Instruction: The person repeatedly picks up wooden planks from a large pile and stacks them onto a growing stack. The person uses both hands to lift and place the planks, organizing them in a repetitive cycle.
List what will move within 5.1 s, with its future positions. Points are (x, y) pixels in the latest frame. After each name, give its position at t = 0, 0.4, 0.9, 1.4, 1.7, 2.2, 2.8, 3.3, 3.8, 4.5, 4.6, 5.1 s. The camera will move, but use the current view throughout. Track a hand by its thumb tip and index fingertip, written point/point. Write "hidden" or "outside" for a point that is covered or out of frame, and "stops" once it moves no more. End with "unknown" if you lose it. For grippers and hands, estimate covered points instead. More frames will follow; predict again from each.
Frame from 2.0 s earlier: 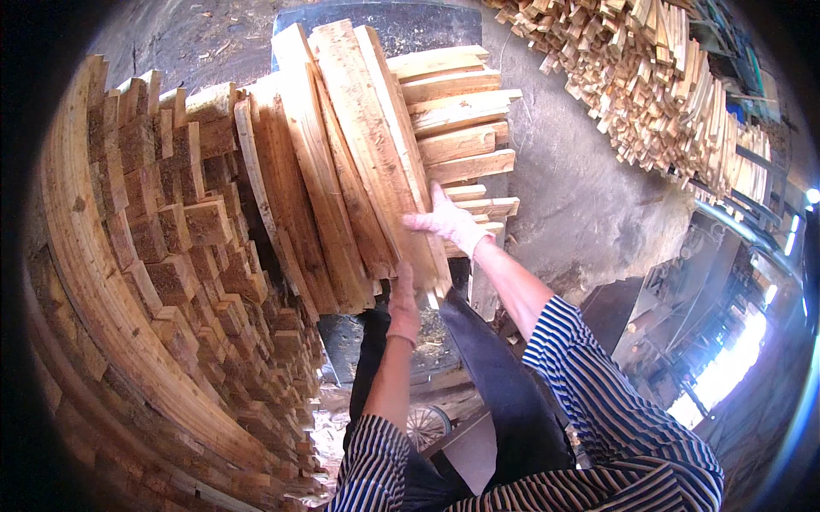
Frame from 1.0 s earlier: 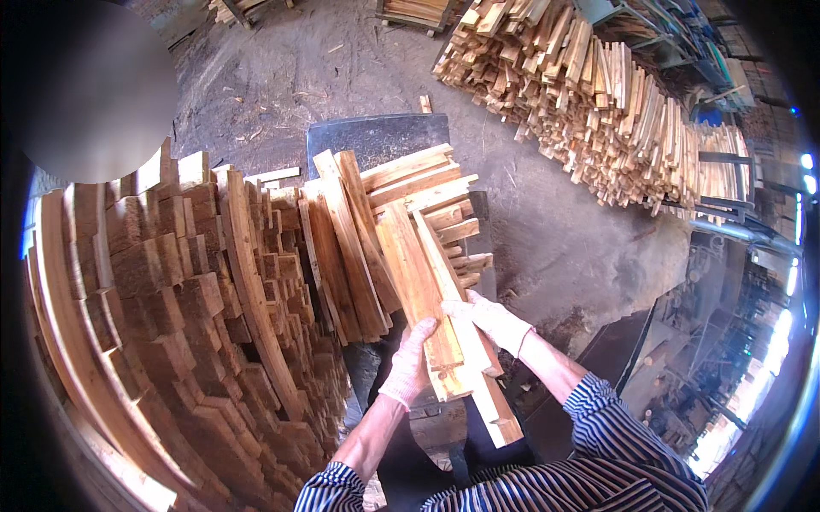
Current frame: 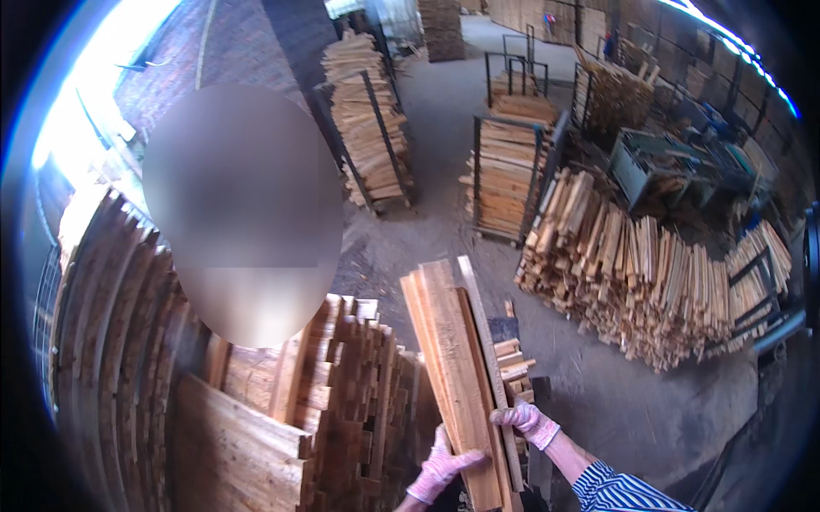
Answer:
bundle of wooden planks: (461, 378) (299, 453) (205, 496) (225, 471) (225, 466) (228, 470) (210, 478) (192, 469) (220, 458) (246, 430) (236, 427) (273, 453)
pair of wooden planks: hidden hidden (254, 368) (261, 343) (277, 340) (286, 342) (262, 428) (219, 405) hidden hidden hidden hidden
left hand: (484, 454)/(457, 419) (290, 460)/(306, 436) (193, 502)/(208, 469) (217, 484)/(227, 466) (217, 477)/(226, 460) (216, 483)/(232, 463) (200, 487)/(215, 452) (187, 476)/(204, 448) (200, 457)/(222, 439) (238, 423)/(236, 423) (224, 423)/(239, 419) (279, 415)/(229, 426)
right hand: (495, 413)/(486, 398) (325, 468)/(314, 390) (225, 365)/(244, 354) (252, 348)/(247, 306) (269, 354)/(252, 336) (240, 381)/(242, 372) (228, 431)/(220, 399) (206, 449)/(208, 415) (220, 388)/(232, 362) (236, 380)/(243, 353) (214, 423)/(219, 381) (235, 351)/(238, 328)

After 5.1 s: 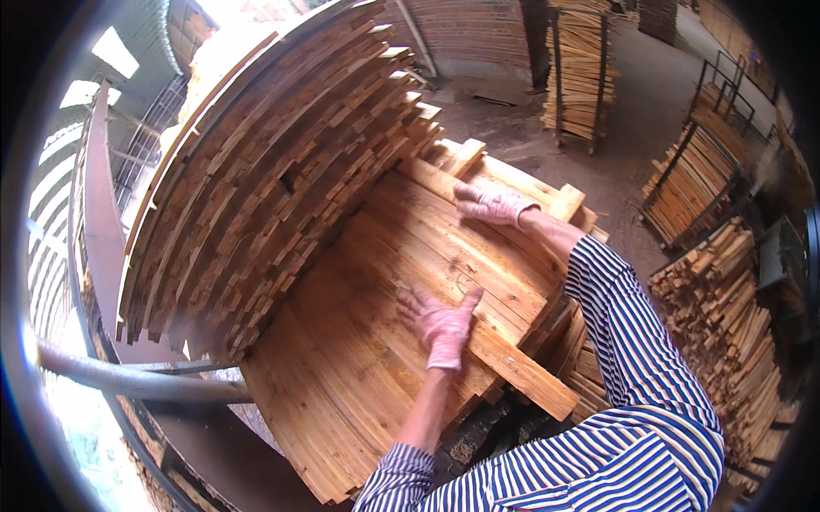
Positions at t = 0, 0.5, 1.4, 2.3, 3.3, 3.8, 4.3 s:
bundle of wooden planks: (468, 333) (411, 358) (350, 311) stops
bundle of wooden planks: hidden hidden hidden (564, 339) (582, 382) (624, 380) (633, 315)
left hand: (475, 293)/(404, 283) (377, 324)/(334, 335) (420, 385)/(403, 356) (553, 362)/(543, 358) (576, 369)/(574, 375) (618, 353)/(620, 347) (619, 304)/(615, 296)
right hand: (458, 209)/(460, 187) (399, 348)/(391, 321) (436, 330)/(428, 305) (563, 368)/(572, 368) (585, 371)/(572, 373) (635, 398)/(620, 391) (631, 359)/(650, 314)

